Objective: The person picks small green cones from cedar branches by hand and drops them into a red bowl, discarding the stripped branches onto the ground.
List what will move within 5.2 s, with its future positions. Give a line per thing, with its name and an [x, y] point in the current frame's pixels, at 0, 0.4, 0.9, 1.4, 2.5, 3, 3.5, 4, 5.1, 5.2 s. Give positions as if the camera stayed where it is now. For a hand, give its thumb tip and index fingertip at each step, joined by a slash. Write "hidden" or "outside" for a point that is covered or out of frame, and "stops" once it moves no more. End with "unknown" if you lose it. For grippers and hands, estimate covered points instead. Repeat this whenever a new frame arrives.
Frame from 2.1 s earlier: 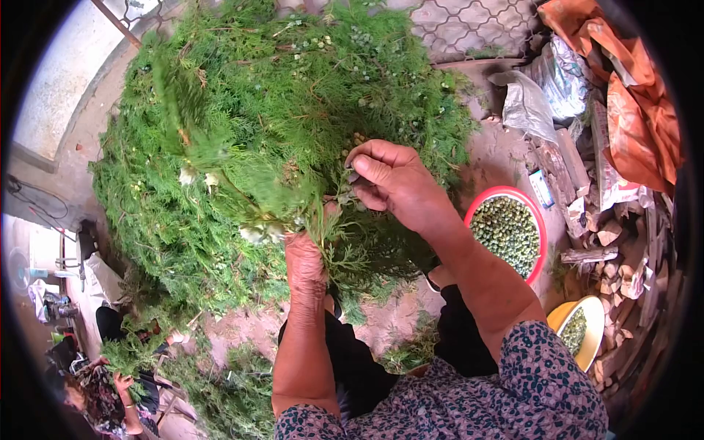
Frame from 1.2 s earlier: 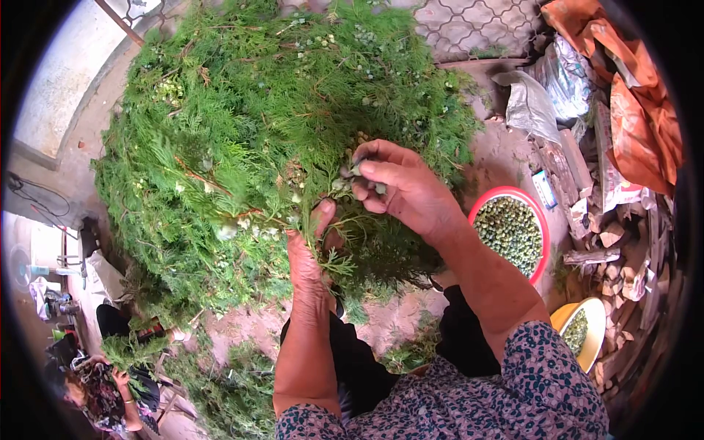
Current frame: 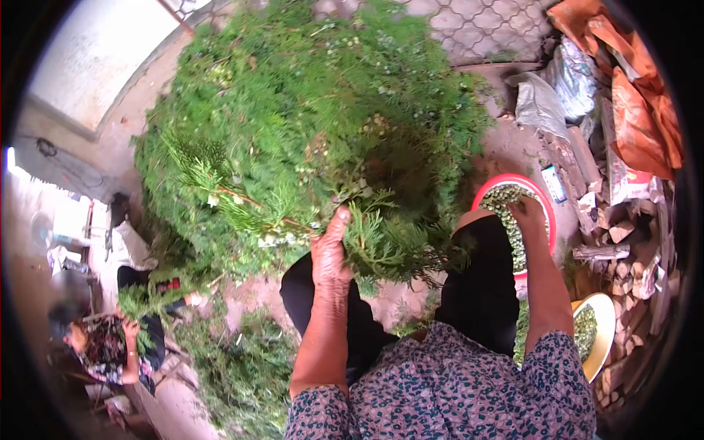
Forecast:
cedar branch with cones: [313, 229] [348, 276] [332, 319] [329, 320] [339, 305] [354, 291] [362, 284] [363, 288] [378, 260] [387, 247]
left hand: [346, 211]/[335, 201] [392, 271]/[374, 248] [365, 313]/[355, 291] [365, 311]/[360, 296] [370, 296]/[364, 285] [386, 285]/[381, 272] [395, 285]/[388, 270] [394, 285]/[388, 278] [405, 275]/[402, 264] [401, 275]/[398, 263]
right hand: [512, 202]/[519, 194] [545, 242]/[550, 238] [503, 218]/[498, 213] [384, 300]/[373, 287] [384, 284]/[384, 270] [516, 222]/[517, 212] [413, 277]/[405, 264] [379, 280]/[376, 274] [431, 300]/[428, 290] [411, 290]/[412, 276]

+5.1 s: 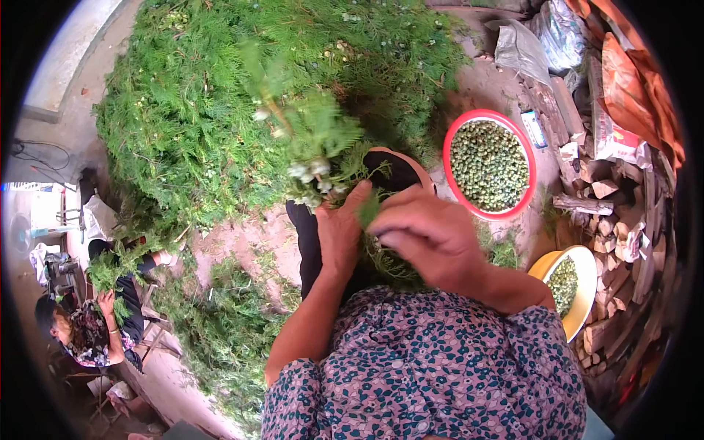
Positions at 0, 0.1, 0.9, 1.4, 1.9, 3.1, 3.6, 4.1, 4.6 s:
cedar branch with cones: [336, 181] [348, 169] [371, 164] [371, 160] [372, 163] [379, 158] [381, 158] [372, 164] [298, 180]
left hand: [367, 197]/[363, 186] [365, 202]/[361, 187] [343, 210]/[322, 180] [459, 355]/[491, 277] [436, 373]/[474, 300] [386, 419]/[459, 351] [334, 365]/[326, 310] [272, 201]/[265, 188] [254, 215]/[249, 205]
right hand: [395, 218]/[391, 204] [371, 209]/[371, 191] [367, 176]/[366, 171] [363, 183]/[370, 172] [366, 183]/[372, 168] [370, 178]/[372, 171] [373, 177]/[374, 169] [368, 170]/[364, 167] [297, 173]/[289, 175]

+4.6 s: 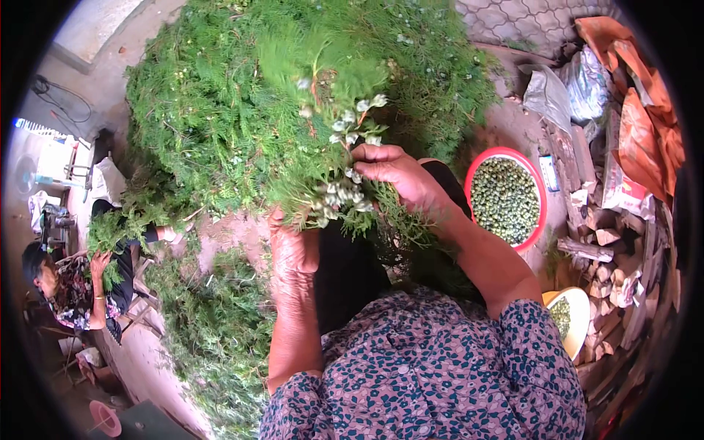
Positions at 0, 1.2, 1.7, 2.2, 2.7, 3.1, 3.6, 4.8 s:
cedar branch with cones: [354, 176] [339, 194] [335, 195] [335, 194] [337, 192] [348, 187] [347, 182] [343, 187]
handful of small green cones: hidden hidden hidden [250, 196] [247, 190] [244, 185] hidden [290, 175]
left hand: [303, 201]/[299, 190] [288, 170]/[288, 164] [282, 176]/[280, 172] [233, 190]/[240, 187] [274, 153]/[271, 158] [230, 173]/[237, 175] [297, 159]/[289, 154] [311, 167]/[304, 161]
right hand: [358, 168]/[346, 169] [338, 190]/[334, 199] [333, 194]/[332, 200] [335, 193]/[336, 199] [336, 198]/[334, 200] [345, 184]/[343, 195] [346, 183]/[345, 195] [340, 188]/[336, 194]

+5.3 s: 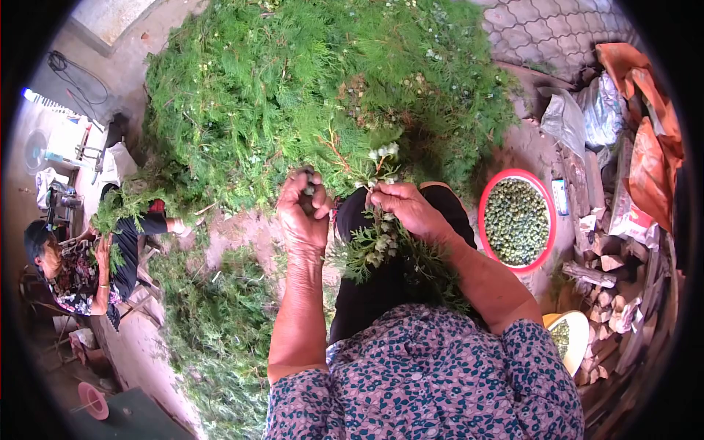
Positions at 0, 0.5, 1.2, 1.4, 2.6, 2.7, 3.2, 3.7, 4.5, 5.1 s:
cedar branch with cones: [374, 198] [377, 199] [374, 203] [372, 201] [371, 202] [369, 204] [365, 209] [368, 207] [370, 230] [371, 218]
handful of small green cones: [309, 195] [352, 192] [322, 192] [305, 200] [309, 180] [281, 174] [323, 166] [286, 178] hidden hidden
left hand: [305, 174]/[306, 172] [380, 197]/[359, 180] [311, 172]/[320, 179] [294, 180]/[306, 176] [298, 158]/[304, 162] [273, 160]/[284, 163] [348, 157]/[341, 155] [282, 151]/[284, 148] [367, 201]/[372, 181] [348, 190]/[346, 175]
right hand: [371, 199]/[367, 203] [371, 199]/[364, 204] [371, 199]/[367, 206] [369, 199]/[366, 205] [366, 206]/[364, 210] [365, 206]/[363, 209] [358, 210]/[361, 210] stops

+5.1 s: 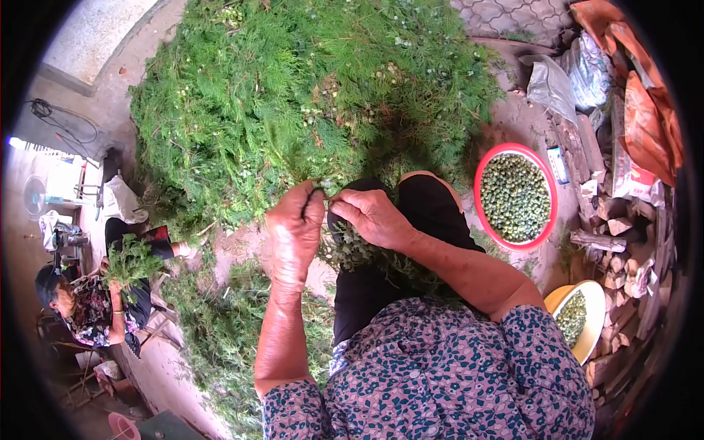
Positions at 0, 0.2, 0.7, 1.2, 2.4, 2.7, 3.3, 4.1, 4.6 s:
cedar branch with cones: [345, 220] [341, 220] [373, 196] [386, 180] [386, 180] [386, 202] [419, 214] [501, 200] [448, 231]
left hand: [322, 195]/[318, 181] [277, 189]/[276, 182] [239, 191]/[253, 181] [476, 180]/[468, 162] [343, 241]/[342, 228] [405, 266]/[405, 251] [411, 290]/[408, 277] [409, 297]/[399, 288] [393, 277]/[369, 237]
right hand: [336, 209]/[339, 209] [335, 210]/[339, 209] [365, 201]/[369, 174] [486, 160]/[446, 159] [530, 177]/[522, 176] [377, 228]/[397, 173] [430, 159]/[431, 143] [558, 157]/[552, 152] [553, 188]/[547, 178]

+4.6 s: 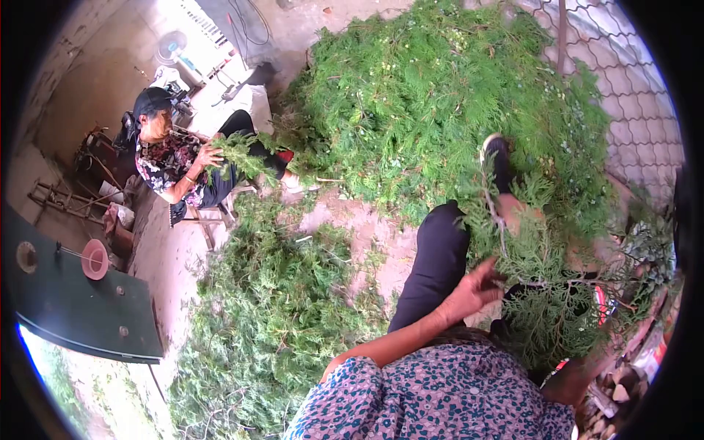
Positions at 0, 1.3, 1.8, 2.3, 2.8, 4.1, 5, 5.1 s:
cedar branch with cones: [561, 275] [548, 230] [516, 220] [507, 217] [497, 201] [487, 240] [493, 243] [492, 244]
left hand: [499, 297]/[498, 260] [448, 272]/[447, 270] [472, 213]/[464, 194] [493, 207]/[478, 180] [475, 179]/[464, 170] [456, 223]/[458, 215] [479, 244]/[479, 230] [479, 244]/[479, 230]
right hand: [621, 285]/[620, 279] [553, 224]/[542, 224] [499, 227]/[489, 223] [471, 237]/[468, 234] [475, 244]/[468, 237] [499, 245]/[496, 232] [510, 248]/[507, 234] [510, 248]/[508, 235]

